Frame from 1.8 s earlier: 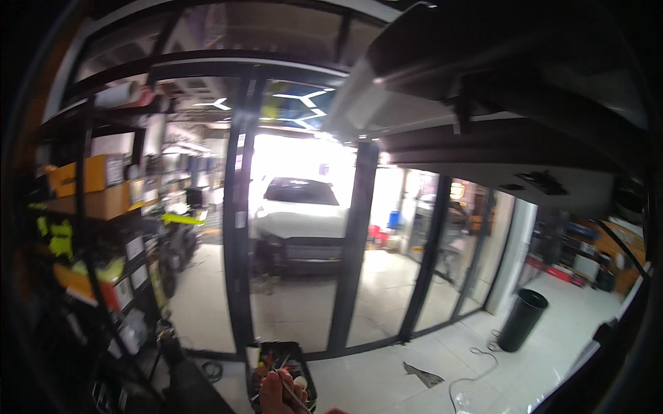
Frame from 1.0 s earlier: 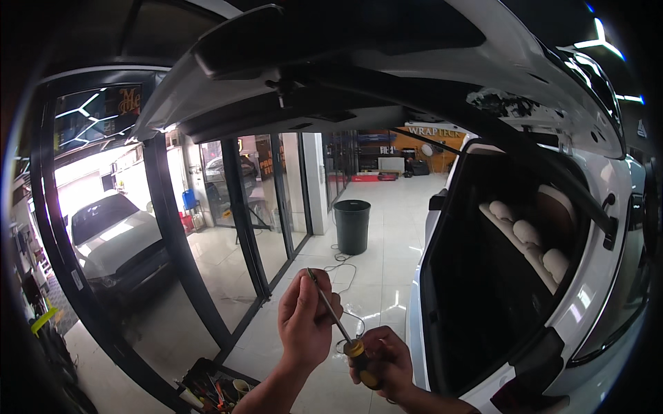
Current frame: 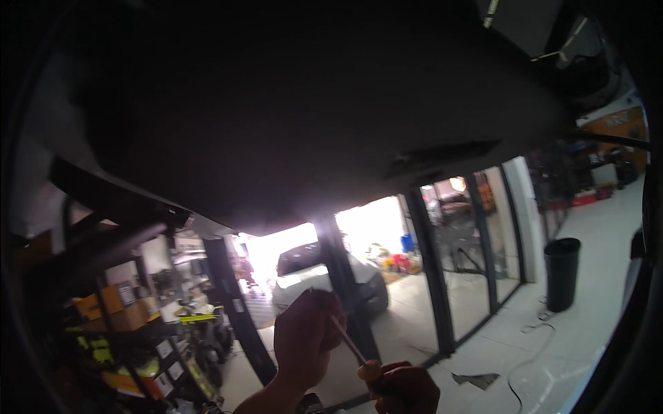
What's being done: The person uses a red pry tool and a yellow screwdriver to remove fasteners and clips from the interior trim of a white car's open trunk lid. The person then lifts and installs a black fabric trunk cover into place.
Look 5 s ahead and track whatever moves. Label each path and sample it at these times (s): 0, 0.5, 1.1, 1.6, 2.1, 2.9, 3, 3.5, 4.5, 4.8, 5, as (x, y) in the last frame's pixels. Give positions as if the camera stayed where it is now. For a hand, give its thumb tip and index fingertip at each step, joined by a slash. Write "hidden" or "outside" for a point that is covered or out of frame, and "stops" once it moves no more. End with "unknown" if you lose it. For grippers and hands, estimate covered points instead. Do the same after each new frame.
yellow and black screwdriver: (370, 371) (361, 376) (353, 106) (324, 75) (337, 52) outside outside outside outside outside outside
left hand: (315, 308)/(335, 305) (225, 273)/(275, 267) (124, 2)/outside (112, 10)/(168, 4) unknown
right hand: (370, 394)/(381, 376) (378, 412)/(384, 368) (443, 179)/(417, 112) (418, 146)/(388, 71) (448, 121)/(410, 52) outside outside outside outside outside (460, 25)/(404, 30)

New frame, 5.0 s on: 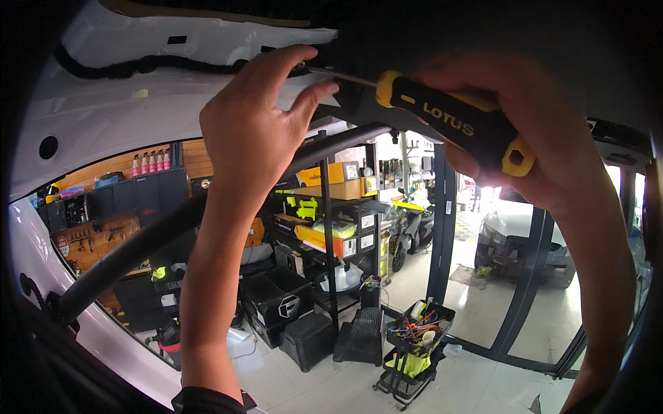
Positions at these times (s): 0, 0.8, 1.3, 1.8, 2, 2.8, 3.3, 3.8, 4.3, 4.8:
yellow and black screwdriver: (391, 89) (374, 87) (381, 75) (382, 80) (377, 81) (389, 72) (405, 64) (377, 52) (392, 56) (390, 54)
left hand: (327, 88)/(315, 56) (303, 69)/(296, 64) (305, 65)/(297, 60) (302, 69)/(297, 61) (303, 68)/(297, 57) (303, 65)/(297, 62) (334, 72)/(324, 50) (332, 67)/(328, 62) (343, 65)/(340, 57) (351, 70)/(350, 64)
right hand: (457, 63)/(426, 82) (430, 76)/(409, 82) (437, 105)/(417, 78) (448, 96)/(428, 78) (445, 99)/(425, 83) (446, 73)/(430, 68) (452, 45)/(438, 50) (466, 78)/(476, 36) (466, 95)/(466, 58) (484, 112)/(474, 77)

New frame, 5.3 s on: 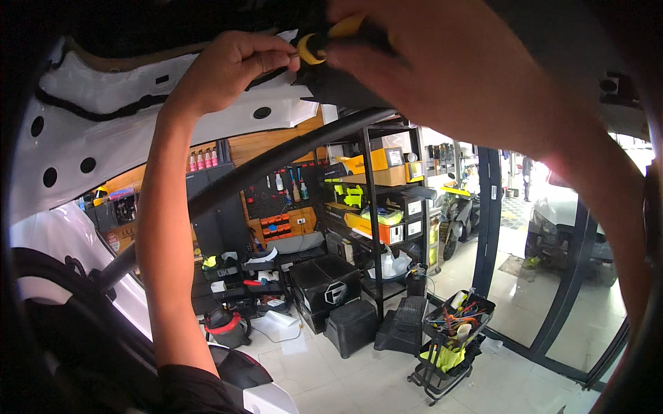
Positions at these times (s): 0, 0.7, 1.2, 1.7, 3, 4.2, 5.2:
yellow and black screwdriver: (313, 48) (320, 50) (337, 49) (326, 46) (304, 60) (326, 51) (340, 44)
left hand: (288, 63)/(295, 60) (298, 55)/(338, 27) (317, 45)/(343, 75) (283, 48)/(342, 59) (509, 163)/(499, 152) (493, 64)/(492, 26) (281, 51)/(339, 22)
right hand: (363, 64)/(364, 36) (377, 65)/(360, 27) (402, 77)/(385, 28) (386, 67)/(371, 20) (313, 77)/(382, 81) (365, 7)/(372, 45) (415, 54)/(385, 15)

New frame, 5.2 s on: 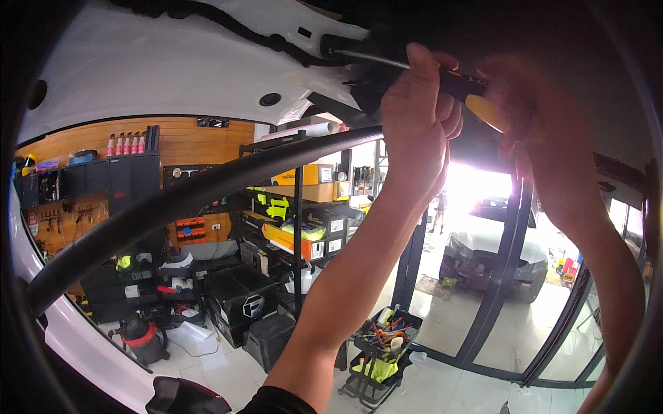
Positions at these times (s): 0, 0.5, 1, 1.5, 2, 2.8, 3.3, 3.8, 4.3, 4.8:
yellow and black screwdriver: (450, 81) (438, 68) (467, 88) (446, 88) (444, 83) (451, 81) (459, 76) (443, 78) (442, 67) (432, 76)
left hand: (403, 52)/(464, 66) (450, 49)/(456, 112) (443, 43)/(457, 105) (423, 38)/(444, 106) (416, 72)/(429, 107) (418, 42)/(455, 80) (429, 49)/(459, 89) (414, 37)/(441, 79) (371, 35)/(405, 54) (354, 40)/(390, 56)
right hand: (502, 124)/(490, 81) (498, 126)/(501, 71) (487, 112)/(483, 67) (479, 110)/(474, 75) (476, 90)/(461, 82) (507, 124)/(493, 90) (517, 88)/(492, 82) (518, 74)/(491, 84) (518, 94)/(490, 85) (495, 119)/(488, 85)

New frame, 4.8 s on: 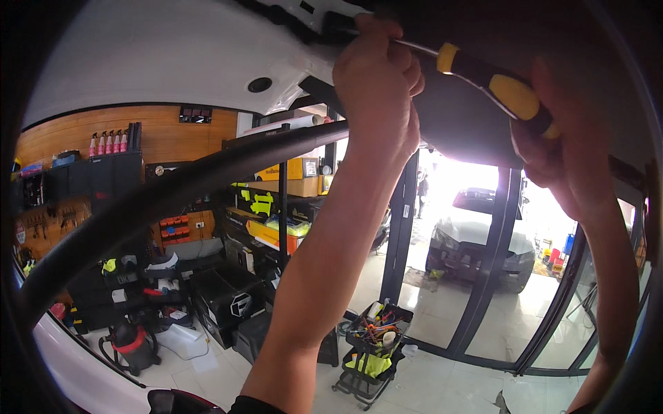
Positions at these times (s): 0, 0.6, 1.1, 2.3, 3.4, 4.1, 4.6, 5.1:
yellow and black screwdriver: (450, 59) (442, 57) (431, 66) (450, 200) outside hidden hidden hidden
left hand: (363, 15)/(404, 35) (350, 19)/(396, 28) (357, 44)/(390, 47) (306, 17)/(328, 5) (565, 397)/(569, 393) unknown
right hand: (517, 109)/(503, 75) (485, 86)/(485, 45) (501, 117)/(495, 75) (465, 250)/(473, 195) outside unknown

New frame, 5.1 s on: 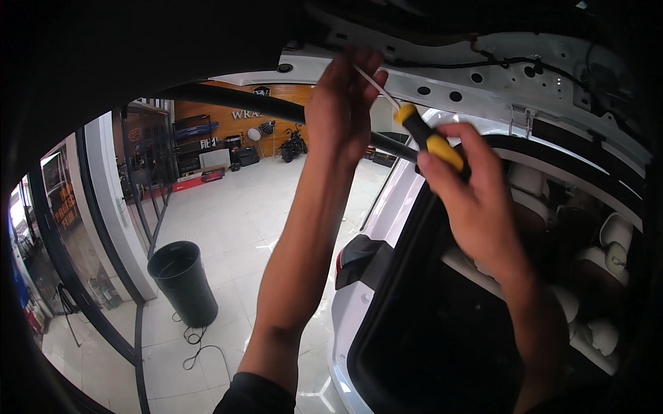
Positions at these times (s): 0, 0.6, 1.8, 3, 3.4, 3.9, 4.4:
yellow and black screwdriver: (406, 114) (382, 72) (371, 50) (377, 49) (418, 50) (433, 16) (428, 28)
left hand: (341, 57)/(355, 48) (331, 42)/(345, 33) (335, 12)/(328, 3) (326, 9)/(329, 2) (424, 56)/outside (430, 21)/(420, 2) (430, 7)/outside
right hand: (422, 157)/(429, 144) (397, 103)/(411, 92) (412, 80)/(425, 57) (425, 25)/(415, 52) (431, 7)/(403, 26) (441, 39)/outside (422, 25)/(421, 7)

